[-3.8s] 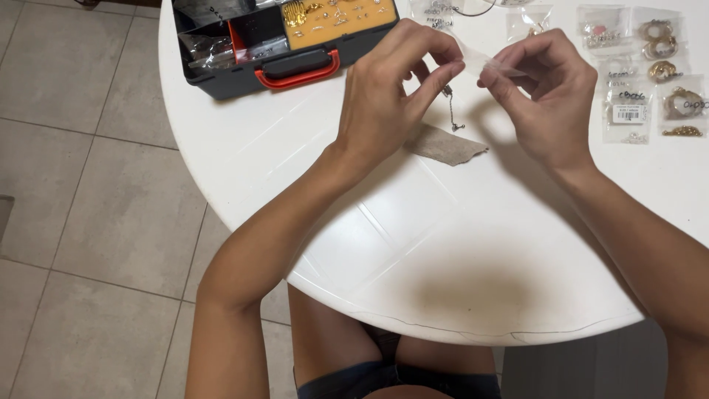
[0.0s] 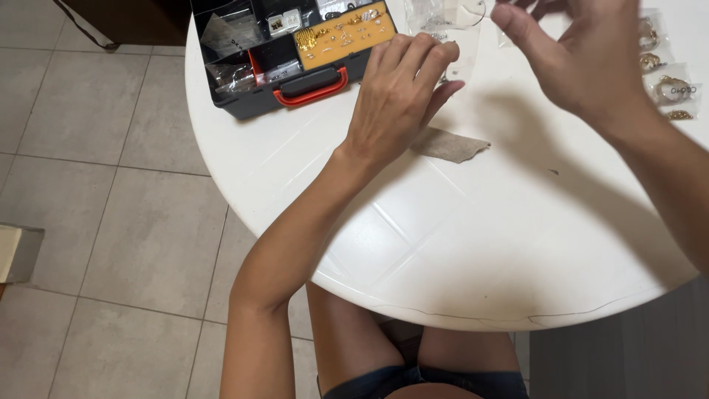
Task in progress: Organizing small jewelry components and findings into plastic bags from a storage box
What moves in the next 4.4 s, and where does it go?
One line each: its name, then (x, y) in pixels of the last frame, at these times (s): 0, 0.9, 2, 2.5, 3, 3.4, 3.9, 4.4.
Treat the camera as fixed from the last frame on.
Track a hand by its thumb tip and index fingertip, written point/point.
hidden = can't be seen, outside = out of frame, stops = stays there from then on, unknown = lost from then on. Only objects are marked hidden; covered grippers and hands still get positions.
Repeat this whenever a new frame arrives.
small clear plastic bag: (462, 50) (498, 93) (481, 82) (498, 96) (489, 79) (527, 38) (518, 39) (518, 39)
thin silver chain: (444, 75) (499, 105) (471, 88) (479, 85) (486, 83) (529, 42) (520, 47) (520, 47)
left hand: (464, 75)/(451, 56) (462, 86)/(470, 91) (472, 80)/(464, 72) (485, 95)/(475, 92) (471, 77)/(466, 74) (447, 56)/(442, 57) (398, 28)/(392, 23) (398, 31)/(394, 29)
right hand: (498, 7)/(499, 11) (482, 95)/(454, 108) (492, 79)/(502, 57) (500, 89)/(504, 92) (498, 64)/(511, 65) (555, 20)/(563, 21) (521, 21)/(525, 10) (438, 34)/(435, 18)

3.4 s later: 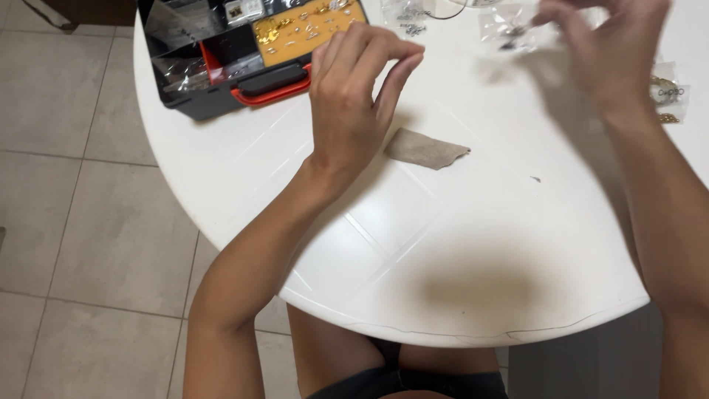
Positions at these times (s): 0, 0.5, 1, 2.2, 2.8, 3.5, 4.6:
small clear bag with handwritten code: hidden hidden hidden (439, 86) (438, 78) (453, 80) (464, 55)
small silver charm: hidden hidden hidden (442, 93) (448, 87) hidden (431, 106)
left hand: (419, 53)/(414, 54) (364, 18)/(356, 13) (364, 23)/(358, 21) (429, 81)/(426, 89) (441, 86)/(405, 97) (424, 81)/(427, 79) (432, 79)/(425, 70)
right hand: (540, 9)/(549, 11) (504, 9)/outside (415, 21)/(411, 4) (453, 82)/(475, 58) (454, 89)/(462, 83) (479, 73)/(487, 70) (496, 47)/(487, 52)

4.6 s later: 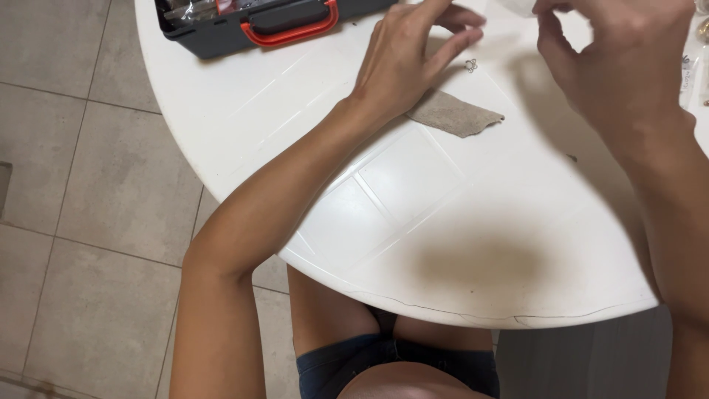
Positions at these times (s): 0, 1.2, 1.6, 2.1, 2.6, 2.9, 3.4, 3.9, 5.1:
gray polishing cloth: (456, 115) (497, 45) (509, 42) (500, 61) (459, 129) stops
small clear bag with handwritten code: (516, 8) hidden hidden hidden (533, 41) (533, 41) (535, 24) (532, 18) outside
small silver charm: (471, 65) hidden (503, 56) (496, 35) (488, 15) (459, 54) (445, 57) hidden hidden
left hand: (477, 33)/(470, 21) (480, 53)/(482, 47) (501, 49)/(499, 40) (508, 46)/(498, 41) (483, 14)/(475, 19) (455, 46)/(455, 49) (452, 33)/(455, 31) (522, 72)/(546, 20) outside
right hand: (557, 0)/(545, 6) (510, 48)/(517, 24) (516, 44)/(517, 34) (510, 45)/(505, 37) (463, 115)/(454, 116) (526, 67)/(538, 23) (547, 21)/(543, 14) (543, 23)/(540, 12) (460, 69)/(456, 47)

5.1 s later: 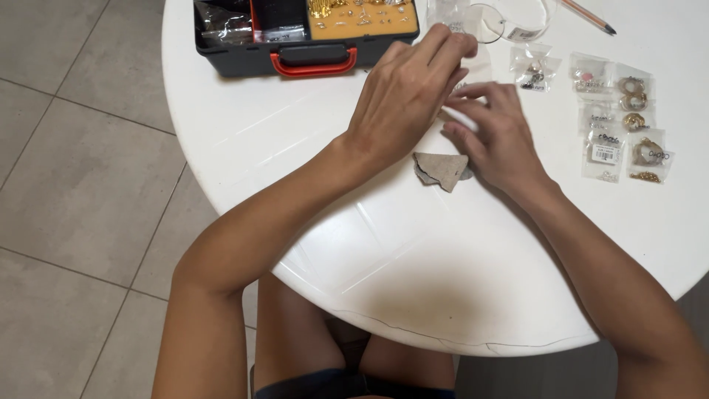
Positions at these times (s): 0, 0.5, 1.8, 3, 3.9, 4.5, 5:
gray polishing cloth: (442, 170) (442, 170) (442, 170) (442, 170) (442, 170) (450, 183) (424, 199)
small clear bag with handwritten code: (471, 64) (459, 64) (506, 92) (551, 83) hidden hidden hidden
clear bag with black lettering: (460, 30) (460, 30) (460, 30) (460, 30) (460, 30) (460, 30) (508, 68)
left hand: (457, 65)/(464, 59) (445, 70)/(455, 61) (466, 71)/(477, 59) (470, 63)/(464, 63) (489, 172)/(466, 160) (453, 178)/(460, 169) (456, 85)/(460, 86)
right hand: (446, 123)/(444, 105) (466, 115)/(472, 113) (515, 109)/(512, 108) (564, 68)/(573, 71) (462, 21)/(469, 4) (465, 48)/(472, 36) (518, 88)/(536, 76)

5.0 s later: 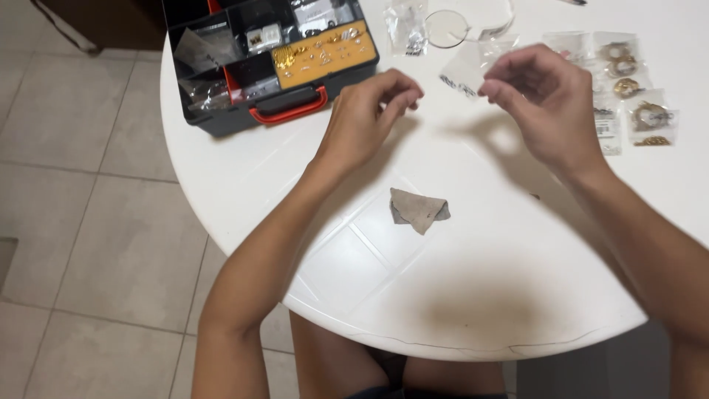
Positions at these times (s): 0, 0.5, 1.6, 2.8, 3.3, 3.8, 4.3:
clear bag with black lettering: (463, 72) (446, 108) (449, 114) (445, 114) (441, 122) (445, 122) (455, 100)
left hand: (417, 99)/(422, 98) (425, 99)/(434, 105) (425, 110)/(426, 100) (434, 122)/(433, 101) (432, 122)/(432, 100) (441, 120)/(432, 104) (432, 108)/(428, 92)
right hand: (480, 86)/(495, 72) (463, 113)/(480, 80) (475, 97)/(476, 97) (459, 116)/(460, 115) (456, 113)/(470, 113) (449, 118)/(476, 114) (487, 86)/(484, 93)

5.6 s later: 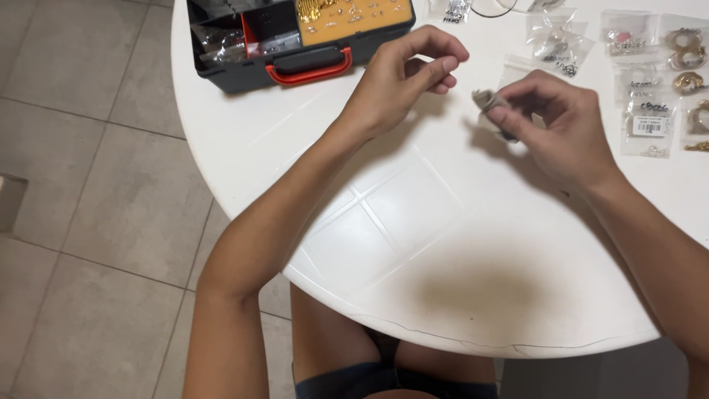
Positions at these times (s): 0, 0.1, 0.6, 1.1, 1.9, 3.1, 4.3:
gray polishing cloth: (493, 111) (506, 96) (493, 108) (501, 108) (473, 147) stops
clear bag with black lettering: (537, 69) (537, 69) (537, 69) (537, 69) (537, 69) (493, 73) (492, 96)
small metal ring: hidden (465, 64) hidden hidden (446, 106) hidden hidden
left hand: (455, 61)/(463, 61) (462, 61)/(464, 54) (483, 104)/(489, 95) (487, 109)/(486, 96) (447, 102)/(446, 104) (480, 78)/(487, 76) (485, 72)/(475, 82)
right hand: (490, 112)/(493, 101) (508, 99)/(516, 83) (499, 101)/(507, 89) (505, 102)/(511, 94) (525, 104)/(541, 60) (508, 101)/(509, 71) (497, 100)/(506, 76)

